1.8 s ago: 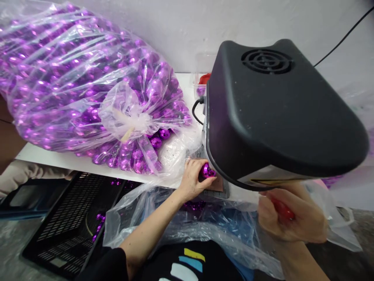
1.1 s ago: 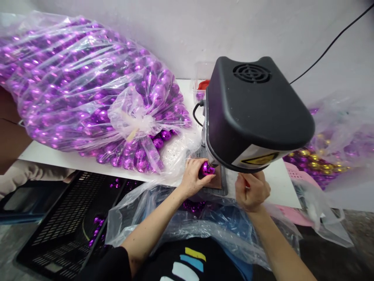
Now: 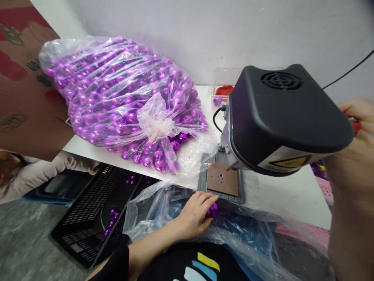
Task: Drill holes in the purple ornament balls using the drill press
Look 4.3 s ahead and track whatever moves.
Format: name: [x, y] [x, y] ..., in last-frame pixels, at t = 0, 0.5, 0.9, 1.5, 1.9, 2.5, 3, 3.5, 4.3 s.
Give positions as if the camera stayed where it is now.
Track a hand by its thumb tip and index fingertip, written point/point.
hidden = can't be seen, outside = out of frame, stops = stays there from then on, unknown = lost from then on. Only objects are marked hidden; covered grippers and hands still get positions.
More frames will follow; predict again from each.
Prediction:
red-knobbed drill press lever: [354, 126] [354, 127] [356, 127] [357, 127] [359, 125] [355, 124] [353, 124] [351, 123] [313, 208]
purple ornament ball: hidden hidden [197, 155] [172, 147] [214, 177] [219, 171] [224, 174] stops
left hand: [215, 222]/[223, 198] [185, 142]/[188, 137] [198, 157]/[196, 148] [177, 150]/[172, 143] [216, 180]/[212, 166] [223, 176]/[221, 166] [230, 180]/[226, 169] stops
right hand: [312, 117]/[308, 122] [308, 114]/[307, 122] [310, 110]/[309, 123] [313, 110]/[310, 122] [312, 108]/[311, 117] [317, 106]/[308, 119] [316, 109]/[309, 125] [313, 109]/[309, 126] [285, 192]/[285, 191]

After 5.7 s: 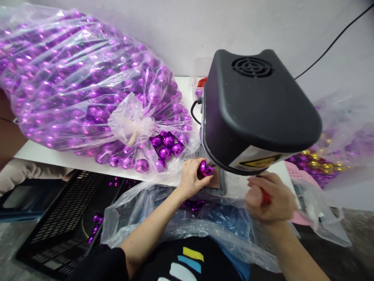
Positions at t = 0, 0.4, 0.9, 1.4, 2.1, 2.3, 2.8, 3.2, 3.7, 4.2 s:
red-knobbed drill press lever: [264, 197] [323, 117] [322, 116] [322, 115] [318, 116] [319, 115] [319, 115] [319, 116] [324, 120] [288, 197]
purple ornament ball: hidden [177, 149] [177, 149] [175, 148] [200, 166] [205, 168] [206, 167] [205, 169] stops
left hand: [211, 174]/[208, 162] [212, 176]/[207, 162] [195, 199]/[200, 176] [183, 154]/[176, 142] [205, 171]/[201, 159] [210, 173]/[208, 161] [213, 173]/[208, 159] [211, 175]/[206, 161] stops
right hand: [252, 180]/[247, 178] [291, 98]/[283, 118] [287, 99]/[280, 117] [286, 102]/[279, 114] [285, 97]/[280, 115] [286, 98]/[282, 115] [288, 98]/[280, 115] [289, 97]/[282, 114] [289, 105]/[282, 119] [261, 185]/[261, 183]

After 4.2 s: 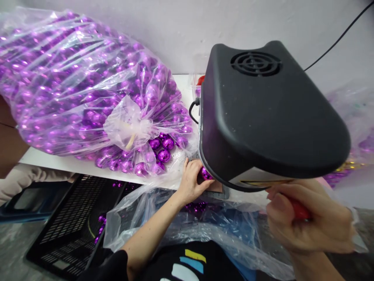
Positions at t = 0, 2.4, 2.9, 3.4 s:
red-knobbed drill press lever: [297, 209] [352, 133] [347, 126] [341, 119]
purple ornament ball: hidden [168, 156] [197, 169] [205, 171]
left hand: [215, 181]/[209, 164] [173, 155]/[166, 151] [196, 167]/[195, 161] [210, 179]/[209, 164]
right hand: [266, 195]/[266, 192] [301, 115]/[291, 124] [301, 99]/[288, 120] [298, 101]/[287, 119]

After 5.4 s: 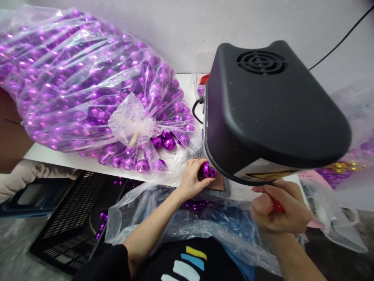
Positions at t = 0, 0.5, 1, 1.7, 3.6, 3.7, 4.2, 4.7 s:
red-knobbed drill press lever: [276, 205] [303, 179] [350, 132] [343, 119] [288, 205] [285, 206] [277, 204] hidden
purple ornament ball: [208, 170] [203, 168] [195, 208] hidden hidden hidden hidden hidden
purple ornament ball: hidden hidden hidden [196, 171] [208, 170] stops
left hand: [216, 180]/[210, 161] [207, 176]/[202, 162] [180, 164]/[186, 154] [197, 169]/[198, 163] [214, 178]/[209, 163] stops

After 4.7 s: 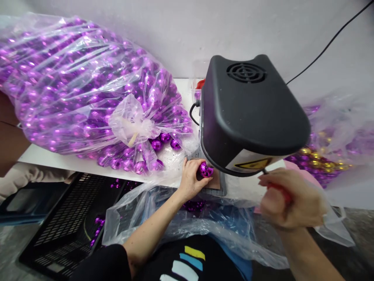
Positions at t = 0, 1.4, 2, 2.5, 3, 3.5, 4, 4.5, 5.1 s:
red-knobbed drill press lever: hidden hidden [319, 117] [320, 124] [321, 131] [277, 197] [268, 199] [281, 194] hidden
left hand: [211, 175]/[208, 163] [208, 174]/[202, 162] [209, 176]/[209, 164] [214, 176]/[209, 165] [213, 176]/[208, 166] [213, 177]/[207, 167] [213, 177]/[207, 167] [214, 177]/[208, 162] [195, 198]/[197, 177]

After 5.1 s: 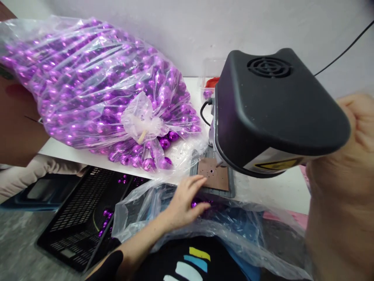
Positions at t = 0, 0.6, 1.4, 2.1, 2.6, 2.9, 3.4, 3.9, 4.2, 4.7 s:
red-knobbed drill press lever: hidden hidden hidden hidden [352, 117] [351, 117] [357, 139] [310, 184] [289, 204] [284, 204]
purple ornament ball: [167, 163] [173, 157] [195, 167] [205, 167] [211, 169] [214, 169] stops
left hand: [202, 197]/[205, 176] [175, 162]/[175, 150] [201, 174]/[196, 159] [208, 168]/[206, 161] [218, 176]/[214, 165] [221, 177]/[216, 165] stops
right hand: [319, 104]/[302, 123] [309, 103]/[298, 121] [314, 102]/[298, 120] [327, 99]/[297, 118] [331, 96]/[299, 116] [331, 99]/[300, 118] [330, 127]/[301, 132] unknown

